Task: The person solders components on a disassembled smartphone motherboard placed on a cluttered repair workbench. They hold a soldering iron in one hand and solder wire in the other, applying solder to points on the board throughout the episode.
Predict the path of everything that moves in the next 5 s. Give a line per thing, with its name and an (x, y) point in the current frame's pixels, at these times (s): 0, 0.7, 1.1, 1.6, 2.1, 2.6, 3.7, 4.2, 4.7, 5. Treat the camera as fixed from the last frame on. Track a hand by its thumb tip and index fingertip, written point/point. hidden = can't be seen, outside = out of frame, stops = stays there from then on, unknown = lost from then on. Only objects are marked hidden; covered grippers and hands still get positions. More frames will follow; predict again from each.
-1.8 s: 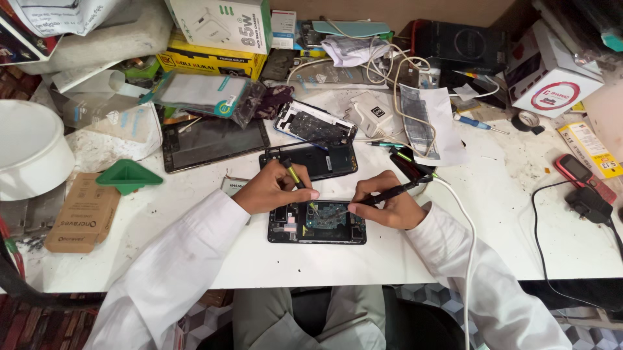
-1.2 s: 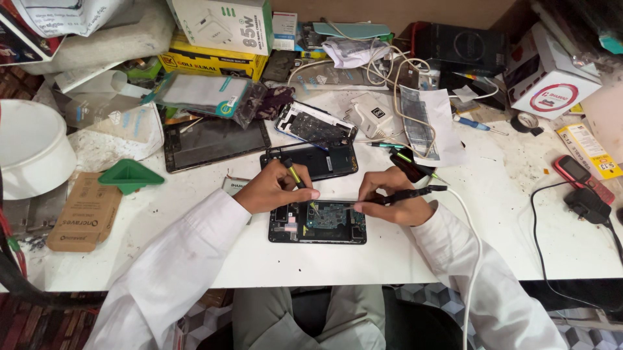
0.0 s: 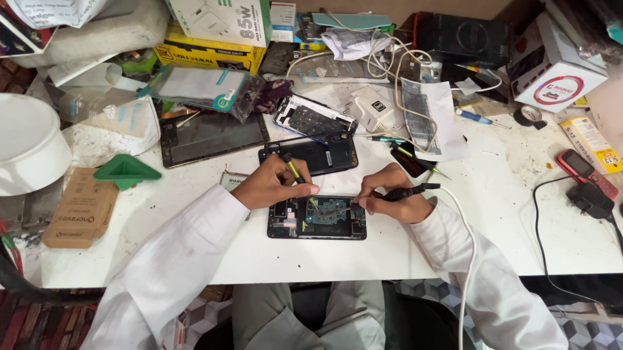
black soldering iron with white cord: (396, 194) (398, 195) (396, 195) (398, 195) (400, 194) (403, 193) stops
left hand: (313, 191)/(278, 194) (314, 192)/(279, 195) (314, 192)/(275, 193) (315, 192)/(280, 193) (314, 192)/(276, 194) (313, 191)/(278, 196) (314, 192)/(298, 195) (313, 192)/(286, 199) (313, 193)/(297, 196) (313, 192)/(278, 195)
right hand: (363, 203)/(365, 207) (365, 202)/(366, 206) (364, 204)/(365, 207) (366, 204)/(366, 206) (371, 204)/(370, 208) (375, 205)/(375, 209) (379, 200)/(382, 205) (379, 201)/(379, 203) stops

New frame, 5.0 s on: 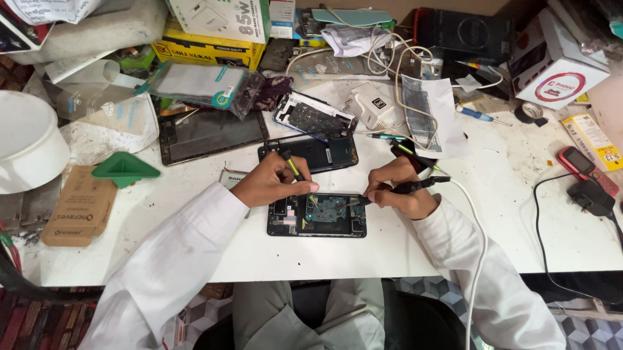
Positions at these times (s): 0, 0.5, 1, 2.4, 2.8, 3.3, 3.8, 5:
left hand: (313, 189)/(277, 193) (313, 191)/(302, 192) (315, 190)/(301, 193) (315, 190)/(293, 194) (313, 189)/(288, 195) (313, 189)/(274, 190) stops

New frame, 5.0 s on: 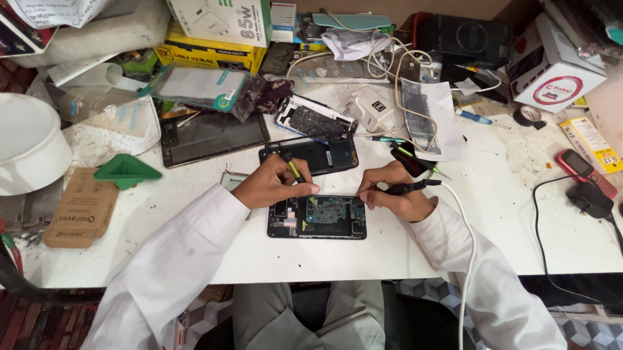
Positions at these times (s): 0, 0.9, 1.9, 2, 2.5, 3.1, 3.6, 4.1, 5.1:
left hand: (314, 191)/(277, 194) (314, 191)/(275, 192) (314, 191)/(277, 194) (314, 192)/(286, 196) (314, 191)/(276, 193) (314, 191)/(276, 192) (314, 190)/(277, 193) (314, 191)/(296, 194) (314, 192)/(276, 194)

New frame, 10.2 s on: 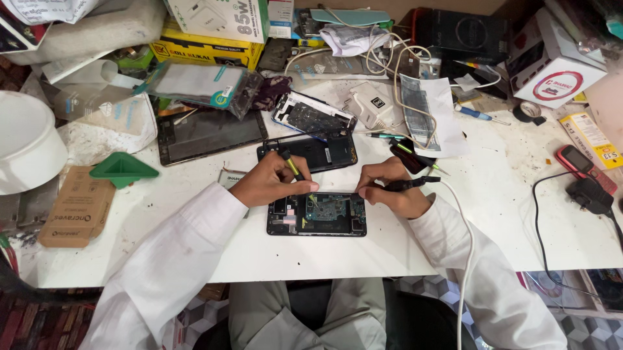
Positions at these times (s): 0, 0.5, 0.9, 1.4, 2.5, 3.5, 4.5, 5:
left hand: (313, 190)/(275, 193) (312, 190)/(270, 188) (312, 190)/(270, 189) (312, 189)/(271, 189) (313, 189)/(295, 195) (315, 190)/(305, 190) (313, 188)/(275, 189) (316, 189)/(306, 189)

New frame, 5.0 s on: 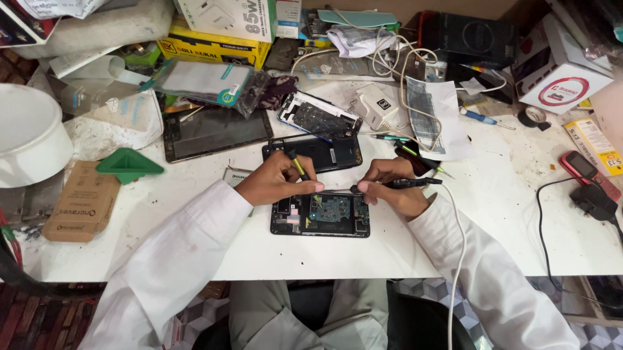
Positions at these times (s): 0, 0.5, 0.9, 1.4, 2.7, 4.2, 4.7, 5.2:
black soldering iron with white cord: (399, 184) (417, 180) (413, 180) (411, 177) (410, 180) (410, 182) (409, 183) (404, 184)
right hand: (363, 186)/(371, 193) (382, 192)/(389, 193) (379, 192)/(380, 193) (377, 188)/(376, 190) (378, 193)/(378, 193) (381, 197)/(379, 197) (378, 196)/(380, 197) (372, 196)/(376, 198)

